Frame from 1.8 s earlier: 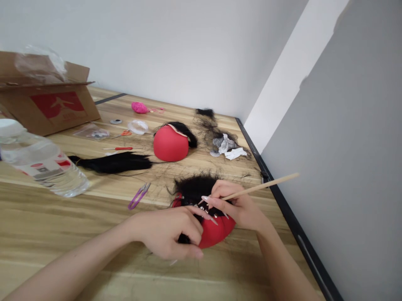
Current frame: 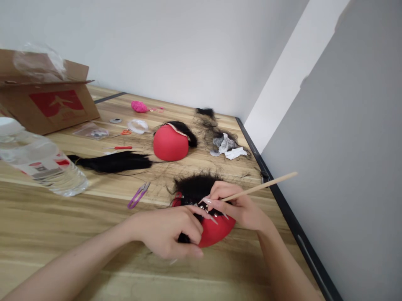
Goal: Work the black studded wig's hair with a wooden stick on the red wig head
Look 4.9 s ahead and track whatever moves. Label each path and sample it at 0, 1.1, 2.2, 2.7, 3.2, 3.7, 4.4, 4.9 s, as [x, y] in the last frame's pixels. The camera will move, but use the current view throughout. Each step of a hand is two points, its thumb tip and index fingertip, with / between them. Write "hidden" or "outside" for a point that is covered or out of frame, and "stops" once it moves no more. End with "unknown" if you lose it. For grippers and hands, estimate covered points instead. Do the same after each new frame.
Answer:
long wooden stick: [252, 190] hidden [239, 228] [245, 215] [262, 206] [247, 180] stops
left hand: [203, 261]/[180, 248] [203, 236]/[181, 242] [201, 281]/[171, 267] [199, 264]/[179, 256] [196, 268]/[174, 257] [197, 266]/[174, 262] [200, 262]/[175, 264] [199, 262]/[175, 262]

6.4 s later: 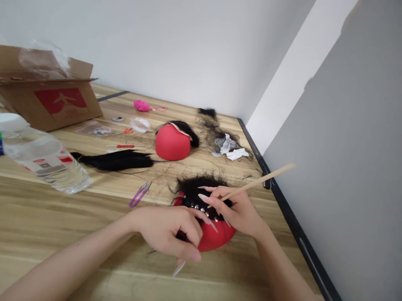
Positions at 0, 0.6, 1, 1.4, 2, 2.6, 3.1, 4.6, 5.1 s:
long wooden stick: [251, 186] [248, 182] [244, 178] [240, 176] stops
left hand: [202, 263]/[177, 261] [204, 263]/[177, 260] [205, 262]/[178, 262] [207, 213]/[191, 226] [204, 214]/[196, 219] [211, 212]/[201, 214] [204, 214]/[195, 219] [206, 216]/[196, 223] [204, 224]/[193, 231]
right hand: [206, 200]/[206, 212] [207, 196]/[214, 210] [213, 187]/[214, 208] [220, 181]/[213, 202] [224, 173]/[215, 197] [226, 173]/[216, 196] stops

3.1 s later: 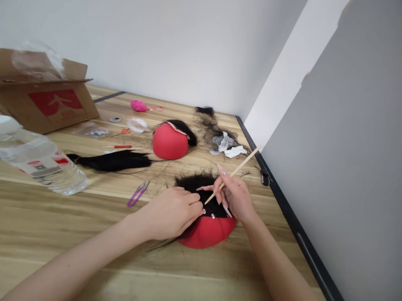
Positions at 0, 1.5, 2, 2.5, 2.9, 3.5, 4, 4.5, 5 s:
left hand: [201, 212]/[192, 217] [203, 214]/[193, 221] [200, 222]/[190, 228] [205, 232]/[190, 247] [208, 233]/[186, 241] [208, 233]/[185, 239] [208, 230]/[184, 237] [206, 226]/[182, 237] [205, 229]/[182, 236]
right hand: [222, 170]/[214, 194] [222, 171]/[214, 193] [221, 171]/[215, 194] [221, 171]/[215, 194] [219, 171]/[215, 193] [213, 173]/[213, 192] [213, 172]/[215, 193] [215, 177]/[215, 193] [215, 183]/[216, 202]

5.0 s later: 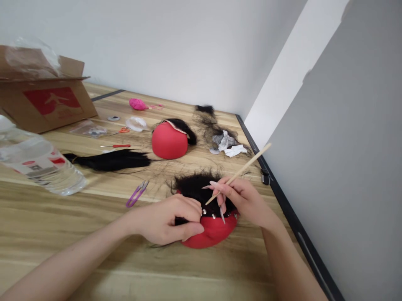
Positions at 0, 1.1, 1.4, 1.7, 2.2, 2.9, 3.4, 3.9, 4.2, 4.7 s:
long wooden stick: [238, 174] [226, 173] [234, 173] [238, 179] [239, 181] [265, 164] [221, 214] [223, 207] [214, 218] [224, 205]
left hand: [205, 231]/[181, 237] [206, 231]/[180, 237] [204, 230]/[180, 237] [203, 231]/[178, 240] [200, 228]/[175, 237] [196, 216]/[176, 229] [186, 178]/[174, 201] [192, 182]/[194, 191] [199, 196]/[196, 210] [197, 209]/[194, 225]
right hand: [215, 183]/[216, 202] [213, 174]/[217, 191] [218, 176]/[218, 197] [215, 186]/[213, 205] [215, 191]/[213, 207] [226, 174]/[233, 180] [205, 200]/[196, 192] [209, 199]/[204, 175] [211, 203]/[191, 190] [221, 187]/[205, 189]

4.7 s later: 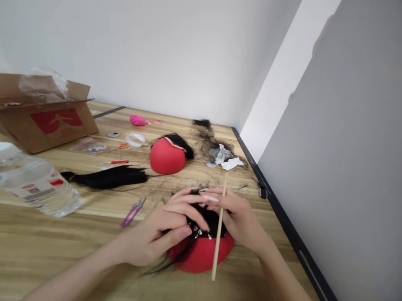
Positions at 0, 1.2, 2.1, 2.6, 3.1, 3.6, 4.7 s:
long wooden stick: [220, 226] [247, 204] [253, 206] [253, 218] [250, 201] [251, 206] [257, 217]
left hand: [192, 232]/[189, 249] [194, 260]/[170, 261] [193, 282]/[170, 279] [191, 296]/[168, 288] outside/[168, 292] outside/[169, 292] outside/[168, 292]
right hand: [217, 206]/[201, 208] [211, 208]/[214, 226] [218, 204]/[219, 213] [207, 215]/[209, 219] [208, 215]/[210, 228] [209, 217]/[213, 232] [208, 220]/[212, 233]

